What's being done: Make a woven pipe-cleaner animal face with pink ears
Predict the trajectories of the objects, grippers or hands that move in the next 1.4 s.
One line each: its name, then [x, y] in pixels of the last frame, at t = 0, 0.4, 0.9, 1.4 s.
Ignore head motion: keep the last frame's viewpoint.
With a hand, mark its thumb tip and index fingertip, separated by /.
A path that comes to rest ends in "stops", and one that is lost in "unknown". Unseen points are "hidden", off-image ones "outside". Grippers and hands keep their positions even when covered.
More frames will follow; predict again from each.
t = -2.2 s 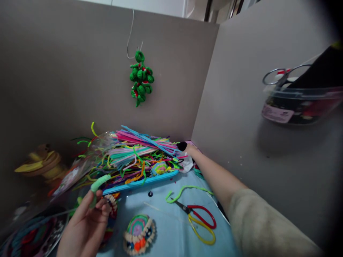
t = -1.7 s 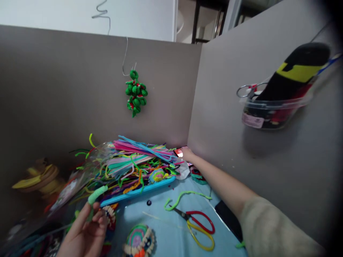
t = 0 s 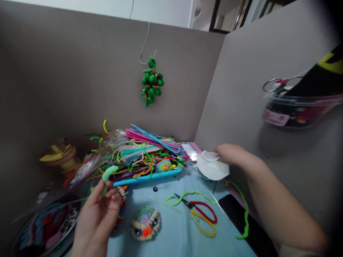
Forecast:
white tissue: [212, 166] [163, 128] [156, 131] [156, 131]
right hand: [220, 159]/[216, 158] [174, 131]/[169, 125] [196, 148]/[192, 147] [199, 155]/[197, 154]

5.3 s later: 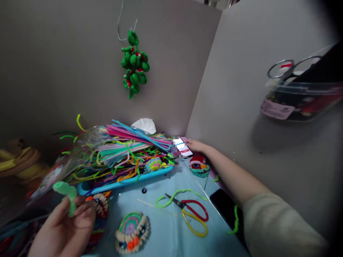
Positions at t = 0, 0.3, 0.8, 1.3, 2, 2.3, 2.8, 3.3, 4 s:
mint green coiled pipe cleaner: [68, 190] [68, 191] [127, 201] [122, 202] [122, 204] [123, 204] [123, 205] [122, 206] [133, 241]
left hand: [76, 202]/[73, 201] [75, 200]/[72, 202] [129, 205]/[126, 198] [125, 205]/[122, 197] [126, 206]/[123, 198] [127, 204]/[126, 200] [131, 206]/[126, 201] [132, 208]/[128, 202] outside/[122, 251]
right hand: [187, 145]/[185, 146] [187, 140]/[184, 139] [126, 219]/[120, 192] [127, 204]/[122, 198] [128, 205]/[125, 204] [130, 205]/[125, 202] [133, 202]/[130, 202] [133, 203]/[132, 206] outside/[135, 233]

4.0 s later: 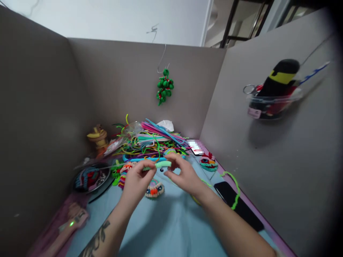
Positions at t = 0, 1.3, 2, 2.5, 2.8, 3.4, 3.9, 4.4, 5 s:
mint green coiled pipe cleaner: [161, 164] [155, 216] [155, 200] [156, 202] [160, 198] [156, 200] [146, 202] [150, 197] [152, 207]
woven pipe-cleaner animal face: [154, 189] [154, 189] [154, 187] [156, 187] [154, 183] [152, 182] [142, 178] [149, 181] [150, 187]
left hand: [156, 169]/[156, 168] [150, 219]/[149, 225] [150, 190]/[146, 185] [147, 193]/[148, 183] [149, 200]/[146, 184] [147, 197]/[143, 185] [139, 191]/[133, 184] [141, 195]/[139, 183] [141, 199]/[140, 182]
right hand: [166, 172]/[162, 161] [160, 216]/[156, 210] [162, 188]/[162, 190] [167, 192]/[167, 188] [164, 202]/[166, 203] [163, 204]/[161, 200] [153, 214]/[156, 203] [166, 194]/[167, 189] [169, 204]/[171, 198]

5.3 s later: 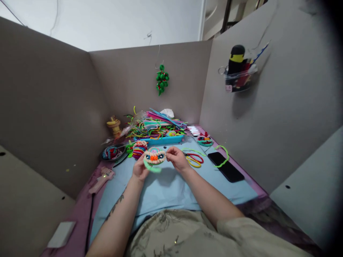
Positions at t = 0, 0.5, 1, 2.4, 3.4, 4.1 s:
mint green coiled pipe cleaner: [152, 168] [157, 157] [162, 162] [163, 158] [167, 165] [166, 166]
woven pipe-cleaner animal face: [154, 156] [152, 152] [153, 152] [154, 150] stops
left hand: [148, 156]/[149, 150] [155, 155]/[151, 152] [156, 157]/[156, 152] [158, 159]/[158, 152] [161, 160]/[160, 151] [162, 160]/[160, 150]
right hand: [166, 154]/[168, 153] [156, 160]/[158, 156] [161, 157]/[162, 156] [164, 156]/[162, 156] [165, 155]/[163, 154] [165, 154]/[165, 152]

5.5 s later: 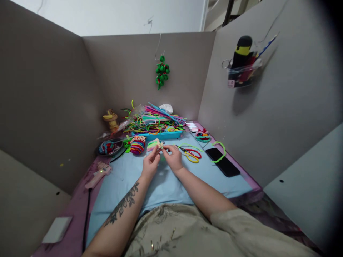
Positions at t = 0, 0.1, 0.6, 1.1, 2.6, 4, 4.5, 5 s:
mint green coiled pipe cleaner: [162, 153] [162, 153] [162, 154] [163, 153] [165, 159] stops
left hand: [161, 155]/[158, 145] [161, 155]/[158, 145] [159, 155]/[158, 146] [159, 155]/[158, 147] [156, 154]/[158, 147] [157, 155]/[158, 147] [152, 152]/[155, 146] [153, 153]/[157, 148]

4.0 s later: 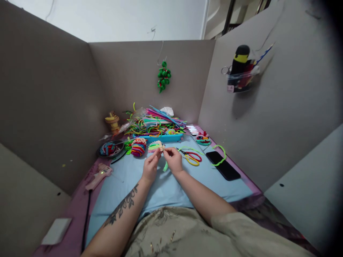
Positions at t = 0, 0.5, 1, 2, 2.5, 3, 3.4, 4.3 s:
mint green coiled pipe cleaner: [166, 163] [166, 164] [166, 164] [166, 164] [165, 165] [164, 165] [168, 167] [163, 154]

